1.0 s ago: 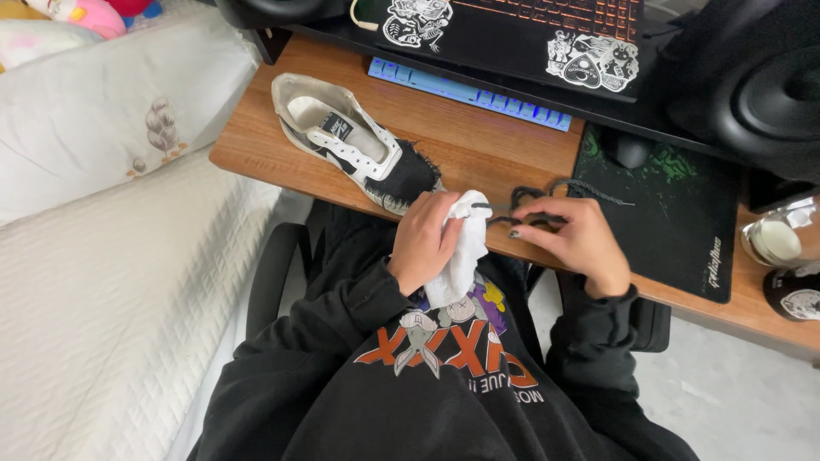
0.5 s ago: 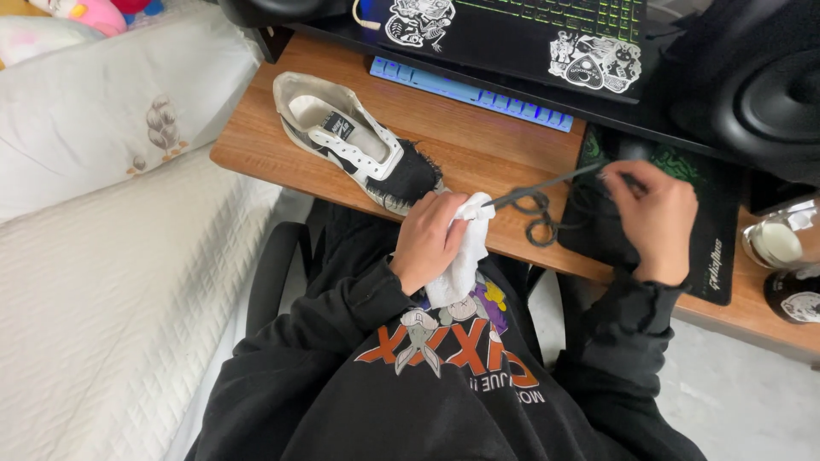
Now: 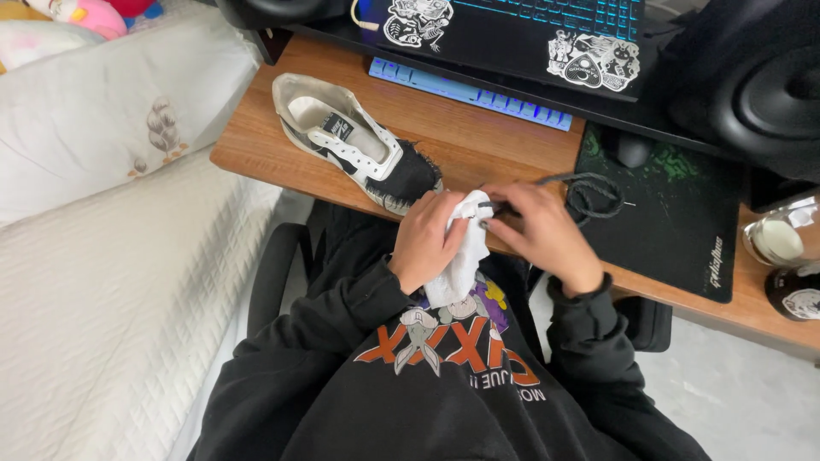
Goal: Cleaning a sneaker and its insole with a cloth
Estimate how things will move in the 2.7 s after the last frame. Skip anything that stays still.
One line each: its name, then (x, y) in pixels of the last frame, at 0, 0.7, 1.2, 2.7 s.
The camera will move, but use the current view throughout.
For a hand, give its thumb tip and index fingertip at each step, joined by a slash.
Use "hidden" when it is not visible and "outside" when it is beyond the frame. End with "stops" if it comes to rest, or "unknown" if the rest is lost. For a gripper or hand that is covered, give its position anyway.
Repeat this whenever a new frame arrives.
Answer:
black shoelace: (574, 196) (569, 200) (580, 197) (544, 196)
right hand: (484, 222)/(485, 192) (617, 160)/(613, 152) (491, 203)/(492, 193) (577, 163)/(565, 156)

